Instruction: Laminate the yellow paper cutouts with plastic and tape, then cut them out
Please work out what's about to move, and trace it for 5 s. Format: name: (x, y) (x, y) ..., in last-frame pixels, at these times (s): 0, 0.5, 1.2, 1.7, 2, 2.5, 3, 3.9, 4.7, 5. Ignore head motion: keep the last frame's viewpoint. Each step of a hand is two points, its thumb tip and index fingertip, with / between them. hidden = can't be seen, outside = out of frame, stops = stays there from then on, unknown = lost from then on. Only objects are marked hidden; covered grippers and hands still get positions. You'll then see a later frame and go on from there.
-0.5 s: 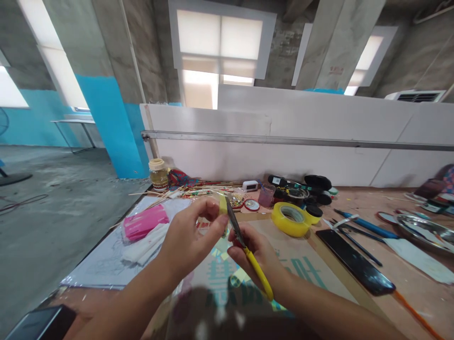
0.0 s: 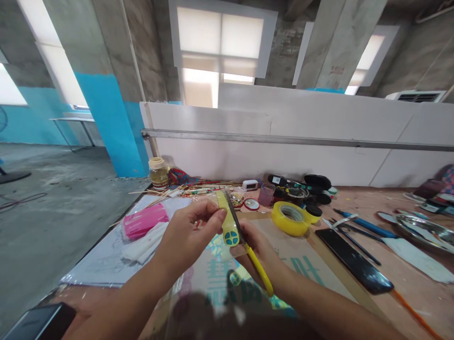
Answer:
scissors with red and yellow handles: (244, 243) (245, 245) (247, 246) (246, 245) (246, 245) (246, 243) (247, 243) (247, 243) (251, 232) (258, 218)
long yellow paper cutout with blue circle: (228, 221) (231, 227) (232, 227) (230, 227) (232, 230) (233, 229) (234, 229) (233, 229) (228, 233) (231, 229)
left hand: (225, 210)/(221, 226) (225, 218)/(219, 235) (226, 218)/(221, 233) (223, 217)/(219, 233) (225, 221)/(221, 237) (227, 221)/(224, 235) (227, 221)/(226, 236) (227, 219)/(224, 234) (227, 220)/(218, 235) (230, 218)/(222, 233)
right hand: (229, 245)/(224, 237) (230, 245)/(224, 237) (230, 246)/(224, 240) (232, 246)/(224, 238) (231, 246)/(225, 235) (232, 245)/(223, 228) (232, 245)/(222, 226) (232, 245)/(227, 234) (235, 230)/(237, 227) (239, 218)/(242, 212)

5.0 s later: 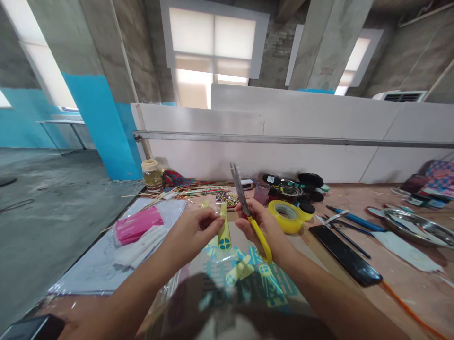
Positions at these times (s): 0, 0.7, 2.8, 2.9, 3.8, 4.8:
scissors with red and yellow handles: (250, 218) (241, 252) stops
long yellow paper cutout with blue circle: (224, 230) (203, 208) (191, 208) (192, 210) (228, 220) (198, 246)
left hand: (223, 219)/(216, 234) (201, 202)/(197, 210) (190, 198)/(187, 211) (192, 200)/(187, 215) (223, 228)/(214, 230) (216, 212)/(208, 225)
right hand: (232, 218)/(236, 212) (246, 259)/(245, 253) unknown

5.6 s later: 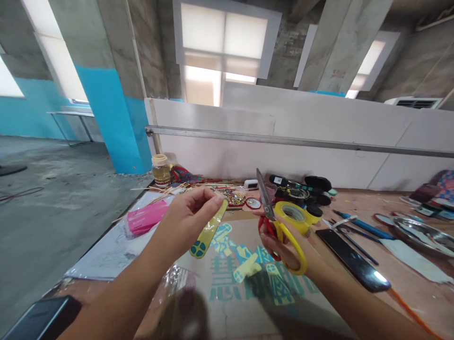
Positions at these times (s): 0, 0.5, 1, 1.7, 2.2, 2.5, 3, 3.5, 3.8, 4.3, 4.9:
scissors with red and yellow handles: (274, 221) (255, 240) (256, 245) (259, 242) (259, 243) (256, 244) (255, 245) (255, 246) (254, 245) (254, 243) (256, 225)
long yellow paper cutout with blue circle: (209, 232) (220, 232) (234, 238) (244, 240) (238, 241) (230, 240) (221, 240) (223, 241) (216, 244) (211, 240) (211, 229)
left hand: (224, 196)/(215, 213) (228, 201)/(222, 215) (238, 208)/(234, 222) (247, 214)/(239, 223) (245, 213)/(240, 222) (239, 213)/(235, 222) (236, 213)/(230, 225) (236, 215)/(229, 226) (233, 217)/(227, 228) (229, 217)/(222, 226) (225, 206)/(216, 212)
right hand: (259, 235)/(251, 217) (263, 259)/(240, 238) (260, 261)/(239, 240) (261, 256)/(238, 234) (262, 259)/(239, 238) (262, 263)/(239, 240) (261, 264)/(238, 243) (260, 265)/(238, 244) (259, 266)/(238, 243) (255, 264)/(241, 245) (244, 230)/(246, 220)

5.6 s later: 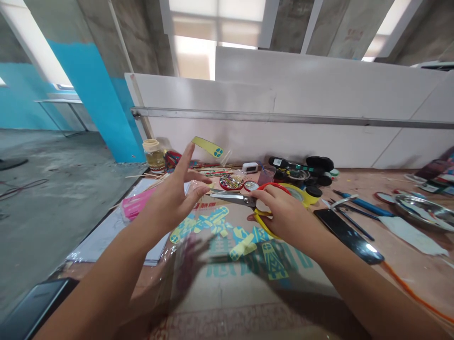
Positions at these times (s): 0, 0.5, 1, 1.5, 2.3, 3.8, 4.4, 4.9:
scissors with red and yellow handles: (251, 203) (249, 206) (245, 209) (234, 218) stops
long yellow paper cutout with blue circle: (208, 146) (230, 167) (218, 162) (205, 163) (209, 176) (226, 177) (234, 178) (240, 172)
small yellow paper piece: hidden hidden hidden hidden hidden (225, 194) (223, 191) (207, 181)
left hand: (206, 185)/(193, 143) (215, 197)/(222, 157) (213, 188)/(206, 155) (210, 180)/(199, 159) (208, 186)/(206, 169) (219, 180)/(215, 169) (224, 186)/(222, 187) (208, 178)/(206, 175)
right hand: (249, 214)/(247, 197) (249, 216)/(243, 201) (244, 218)/(239, 207) (231, 227)/(227, 217) (231, 227)/(226, 216) (228, 181)/(228, 182) (228, 180)/(229, 182) (228, 174)/(229, 178)

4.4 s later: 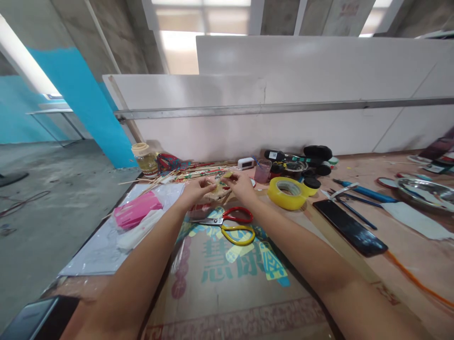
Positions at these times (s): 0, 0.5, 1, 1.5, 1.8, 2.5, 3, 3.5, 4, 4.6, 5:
long yellow paper cutout with blue circle: (226, 177) (232, 169) (228, 181) (227, 168) (248, 156) (241, 164) (215, 188) (222, 223) (217, 204) (209, 204) (192, 198)
small yellow paper piece: (216, 191) (200, 181) (189, 177) (196, 181) (200, 183) (199, 186) (199, 186) (199, 186) (199, 186) (199, 186) hidden
left hand: (217, 185)/(216, 186) (201, 178)/(200, 175) (195, 175)/(192, 172) (199, 184)/(195, 178) (200, 184)/(197, 178) (201, 171)/(199, 172) (223, 189)/(216, 196) (228, 211)/(224, 219) (230, 205)/(230, 206) (236, 204)/(241, 220) (214, 191)/(218, 211)
right hand: (221, 179)/(222, 181) (220, 173)/(222, 176) (219, 187)/(220, 188) (218, 180)/(215, 182) (235, 172)/(227, 172) (232, 179)/(235, 180) (221, 207)/(236, 212) (229, 208)/(230, 208) (235, 200)/(239, 206) (231, 200)/(240, 205) (232, 222)/(229, 211)

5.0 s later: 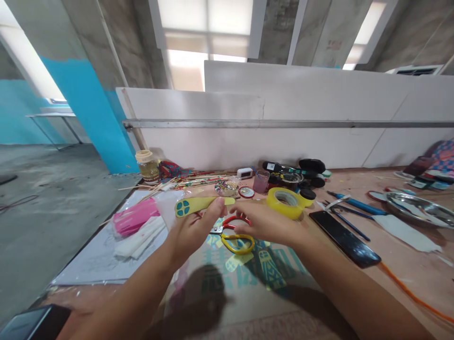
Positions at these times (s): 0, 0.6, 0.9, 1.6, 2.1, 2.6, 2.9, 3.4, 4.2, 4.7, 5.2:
scissors with red and yellow handles: (223, 230) (227, 223) (243, 202) (240, 224) (242, 224) (241, 224) (241, 225) (238, 226) stops
long yellow paper cutout with blue circle: (199, 204) (202, 192) (190, 183) (187, 191) (194, 196) (192, 195) (190, 190) (192, 181) (199, 187) (196, 180) (196, 178)
left hand: (220, 198)/(223, 217) (221, 195)/(221, 195) (210, 189)/(214, 191) (204, 193)/(207, 193) (208, 196)/(214, 197) (209, 196)/(217, 195) (208, 195)/(213, 193) (206, 191)/(207, 198) (206, 194)/(209, 192) (206, 191)/(206, 199) (205, 192)/(204, 202)
right hand: (234, 230)/(230, 219) (226, 230)/(220, 215) (242, 210)/(230, 205) (237, 243)/(222, 223) (238, 244)/(224, 224) (236, 243)/(224, 225) (237, 248)/(223, 225) (239, 250)/(221, 227) (235, 254)/(221, 226) (238, 250)/(222, 227) (239, 251)/(221, 228)

